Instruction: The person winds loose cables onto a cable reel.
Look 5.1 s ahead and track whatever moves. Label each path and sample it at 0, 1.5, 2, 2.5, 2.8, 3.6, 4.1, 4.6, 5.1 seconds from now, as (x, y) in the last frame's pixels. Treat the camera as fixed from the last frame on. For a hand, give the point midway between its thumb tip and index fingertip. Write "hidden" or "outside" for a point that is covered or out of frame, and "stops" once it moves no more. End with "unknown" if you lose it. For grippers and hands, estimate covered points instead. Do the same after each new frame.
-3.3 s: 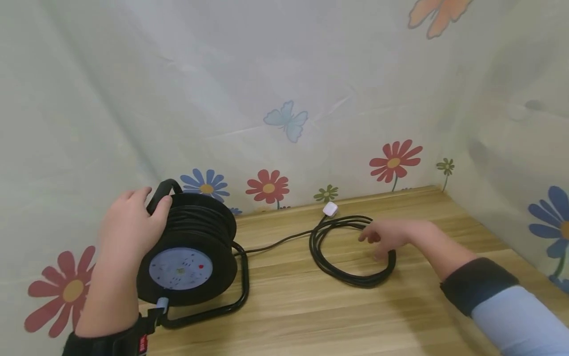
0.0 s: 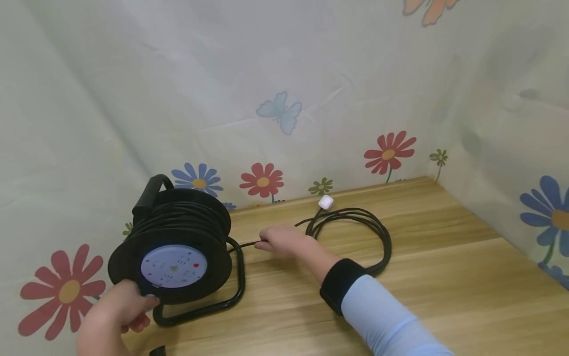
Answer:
left hand: (163, 304) (151, 304) (137, 298) (131, 283) (128, 276) (142, 255) (164, 242) (187, 243) (210, 244)
right hand: (268, 245) (329, 216) (317, 217) (305, 222) (298, 224) (284, 228) (272, 234) (263, 239) (255, 247)

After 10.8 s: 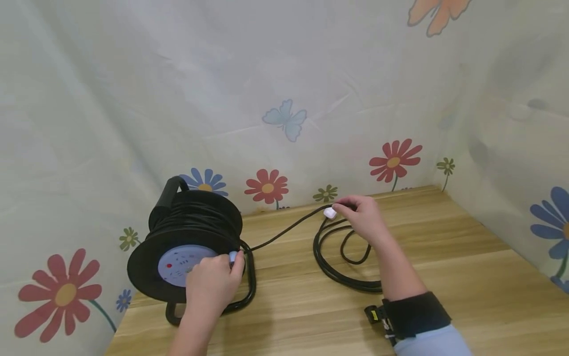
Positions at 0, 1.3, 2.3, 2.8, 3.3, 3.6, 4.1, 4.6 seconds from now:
loose black cable with white plug: (353, 247) (355, 251) (355, 252) (355, 253) (355, 250) (356, 248) (355, 240) (358, 234)
left hand: (239, 264) (241, 282) (222, 296) (223, 294) stops
right hand: (336, 205) (301, 215) (276, 228) (287, 228) (310, 222) (323, 219) (346, 217) (375, 208)

